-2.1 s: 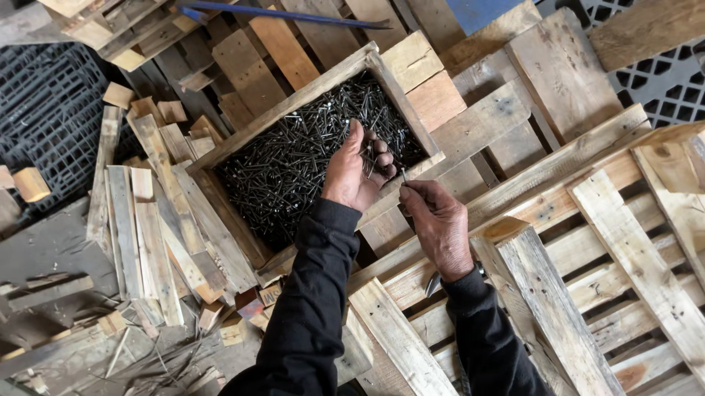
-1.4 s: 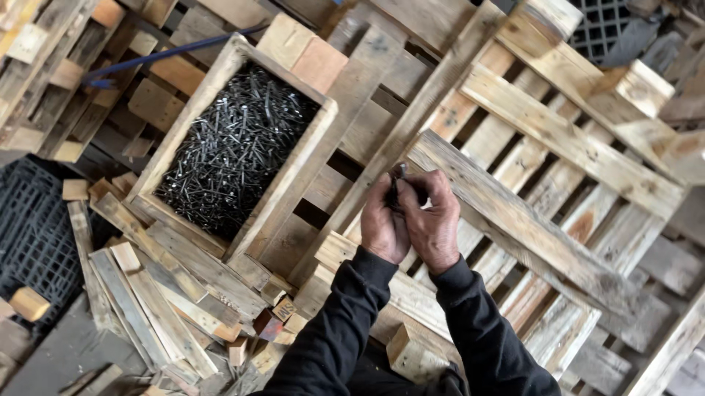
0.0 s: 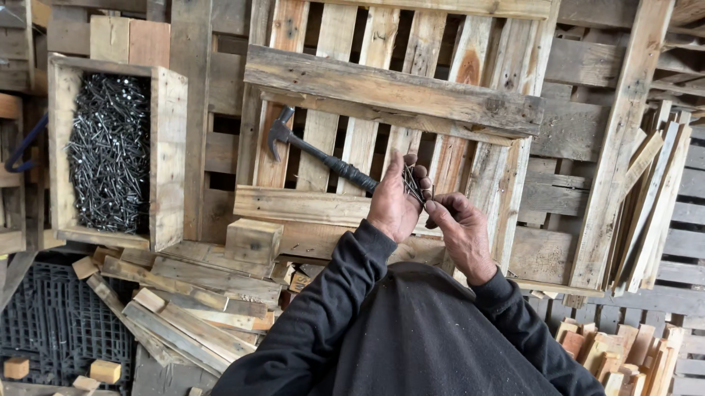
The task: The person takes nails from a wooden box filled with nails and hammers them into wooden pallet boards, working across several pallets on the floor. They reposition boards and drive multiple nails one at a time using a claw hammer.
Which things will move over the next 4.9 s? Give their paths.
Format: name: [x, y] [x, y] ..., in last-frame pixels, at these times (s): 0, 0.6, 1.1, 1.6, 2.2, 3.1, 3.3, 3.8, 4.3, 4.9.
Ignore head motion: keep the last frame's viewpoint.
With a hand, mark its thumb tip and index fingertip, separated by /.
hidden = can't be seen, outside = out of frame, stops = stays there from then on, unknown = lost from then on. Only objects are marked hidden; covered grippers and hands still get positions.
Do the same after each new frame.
claw hammer with black grip: [325, 158] [325, 158] [325, 158] [337, 171] [366, 224] [401, 279] [417, 275] [423, 258] [467, 232] [521, 238]
handful of nails: [413, 185] [403, 148] [408, 134] [315, 155] [284, 135] [492, 114] [490, 119] [504, 116] [503, 122] [510, 127]
left hand: [391, 153]/[415, 159] [388, 121]/[401, 115] [398, 111]/[415, 119] [298, 139]/[306, 143] [276, 129]/[285, 129] [504, 113]/[496, 111] [500, 122]/[490, 119] [514, 115]/[508, 111] [517, 122]/[515, 119] [519, 131]/[518, 125]
right hand: [432, 205]/[430, 205] [417, 159]/[419, 158] [424, 130]/[425, 128] [336, 151]/[340, 147] [394, 218]/[399, 206] [466, 237]/[466, 238] [479, 232]/[480, 238] [481, 217]/[478, 231] [501, 218]/[492, 232] [537, 212]/[528, 215]

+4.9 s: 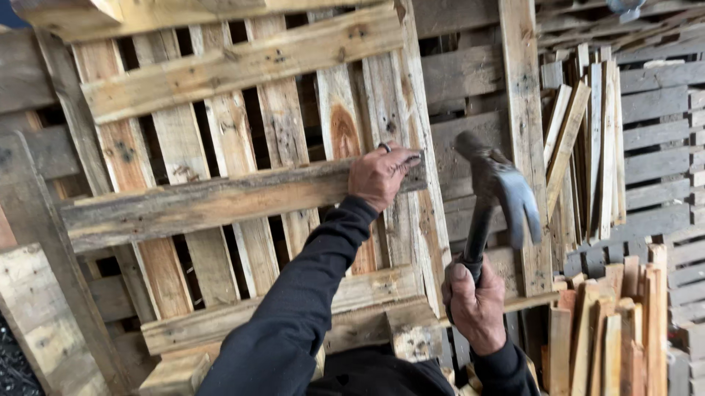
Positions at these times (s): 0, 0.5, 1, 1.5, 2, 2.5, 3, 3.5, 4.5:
claw hammer with black grip: [480, 229] [453, 214] [468, 214] [466, 208] [459, 202] [452, 191] [446, 212] [449, 226] [700, 316]
handful of nails: [405, 161] [365, 137] [362, 133] [364, 123] [358, 120] [361, 116] [361, 140] [377, 156] [332, 111]
left hand: [415, 163]/[413, 156] [373, 132]/[379, 127] [372, 122]/[368, 119] [368, 117]/[371, 121] [370, 115]/[370, 118] [375, 104]/[373, 110] [385, 138]/[381, 139] [392, 154]/[388, 151] [337, 107]/[333, 105]
right hand: [458, 261]/[451, 263] [450, 245]/[446, 259] [478, 237]/[473, 249] [469, 236]/[464, 250] [455, 227]/[455, 237] [446, 225]/[445, 236] [440, 238]/[437, 251] [445, 258]/[439, 264] [596, 289]/[557, 251]

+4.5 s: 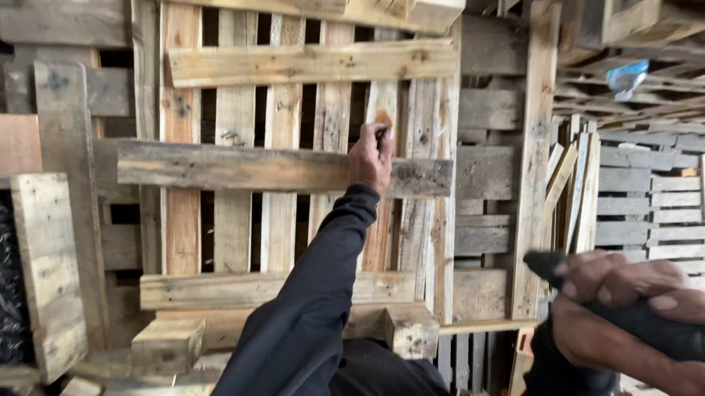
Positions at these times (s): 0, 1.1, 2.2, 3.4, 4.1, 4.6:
claw hammer with black grip: [672, 328] [445, 241] [337, 205] [240, 175] [318, 214] [295, 222]
handful of nails: [380, 134] [386, 143] [147, 134] [175, 144] [107, 122] [150, 119]
left hand: [386, 132]/[382, 130] [393, 134]/[386, 135] [163, 120]/[169, 121] [188, 134]/[185, 131] [117, 103]/[120, 114] [169, 106]/[156, 128]
right hand: [588, 313]/[558, 281] [436, 255]/[436, 255] [324, 238]/[330, 248] [244, 204]/[258, 217] [310, 247]/[323, 257] [298, 257]/[311, 258]

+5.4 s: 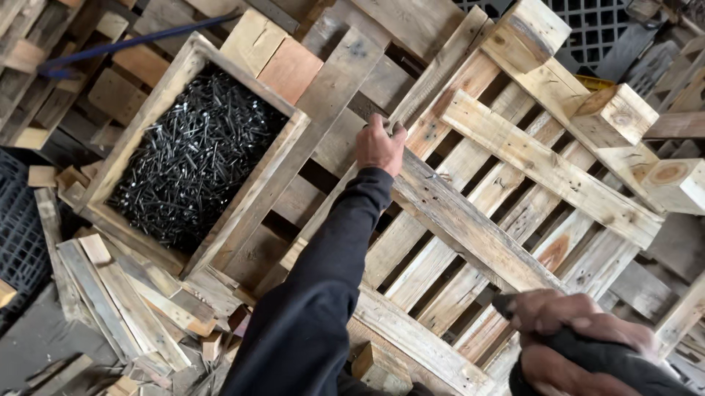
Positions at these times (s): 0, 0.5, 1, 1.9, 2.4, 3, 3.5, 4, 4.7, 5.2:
claw hammer with black grip: [617, 358] [660, 383] [696, 370] [468, 263] [460, 263] [437, 229] [564, 280] [631, 268] [533, 280] [447, 239]
handful of nails: [388, 128] [389, 128] [390, 129] [361, 174] [380, 187] [396, 174] [359, 148] [361, 142] [359, 158] [366, 204]
left hand: [400, 122]/[388, 125] [393, 120]/[384, 131] [393, 125]/[379, 126] [363, 149]/[370, 140] [385, 164]/[383, 165] [412, 168]/[410, 160] [368, 134]/[373, 138] [366, 123]/[366, 134] [354, 150]/[359, 149] [360, 190]/[371, 185]
right hand: [569, 355]/[529, 309] [537, 326]/[520, 286] [596, 319]/[568, 282] [448, 288]/[442, 293] [440, 291]/[436, 297] [439, 268]/[434, 273] [515, 306]/[496, 279] [581, 276]/[555, 253] [499, 258]/[476, 255] [452, 257]/[444, 262]

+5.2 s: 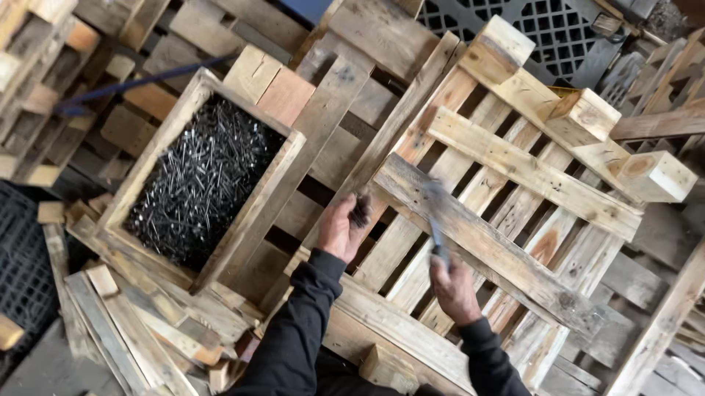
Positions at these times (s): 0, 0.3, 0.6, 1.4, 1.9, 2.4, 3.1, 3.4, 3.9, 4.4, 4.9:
claw hammer with black grip: [437, 236] [501, 320] [506, 337] [504, 350] [520, 354] [510, 338] outside [516, 337] [510, 322] [508, 331] [532, 351]
handful of nails: [360, 210] [417, 245] [456, 261] [484, 262] [493, 219] [484, 213] [493, 214] [487, 210] [479, 256] stops
left hand: [354, 198]/[364, 193] [419, 226]/[426, 222] [462, 244]/[465, 246] [497, 269]/[500, 263] [506, 218]/[506, 208] [494, 215]/[494, 211] [500, 212]/[500, 200] [500, 209]/[495, 211] [483, 254]/[483, 256] [490, 257]/[490, 253] [489, 260]/[489, 252]
right hand: [442, 252]/[437, 259] [481, 341]/[468, 337] [493, 360]/[473, 368] [491, 372]/[474, 371] [511, 368]/[500, 368] [503, 365]/[493, 368] outside [508, 356]/[492, 360] [503, 351]/[489, 362] [503, 361]/[486, 370] [518, 385]/[498, 377]

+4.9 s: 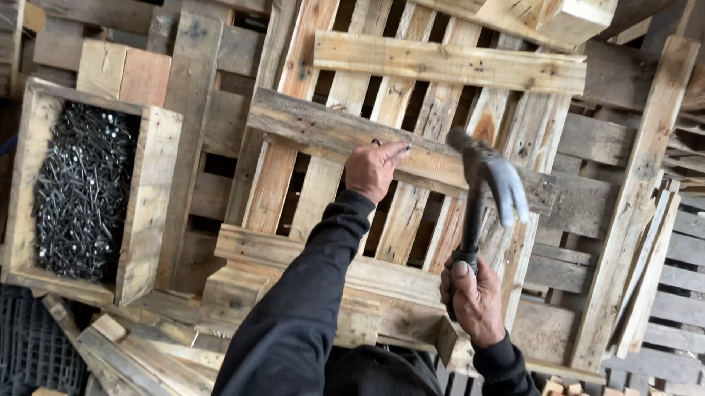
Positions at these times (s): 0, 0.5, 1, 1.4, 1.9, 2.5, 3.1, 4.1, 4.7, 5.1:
claw hammer with black grip: [471, 225] [669, 290] [668, 236] outside outside [445, 228] [458, 253] stops
handful of nails: [394, 152] [361, 103] [353, 89] [351, 90] [354, 87] [334, 118] hidden hidden hidden hidden
pale wooden plank: [358, 272] [358, 272] [358, 272] [358, 272] [358, 272] [358, 272] [344, 275] [344, 284] [356, 331] [352, 340]
left hand: [406, 152]/[405, 143] [375, 99]/[367, 88] [362, 83]/[356, 86] [357, 81]/[355, 80] [359, 79]/[358, 77] [354, 103]/[353, 123] [325, 269]/[324, 251] [328, 289]/[329, 279] [332, 348]/[330, 291] [327, 349]/[331, 301]
right hand: [462, 264]/[450, 266] [640, 304]/[577, 266] [563, 257]/[550, 230] [619, 237]/[580, 238] [642, 226]/[577, 223] [445, 249]/[445, 260] [495, 282]/[504, 274] [493, 309]/[496, 319] [492, 373]/[495, 354] [496, 372]/[498, 355]

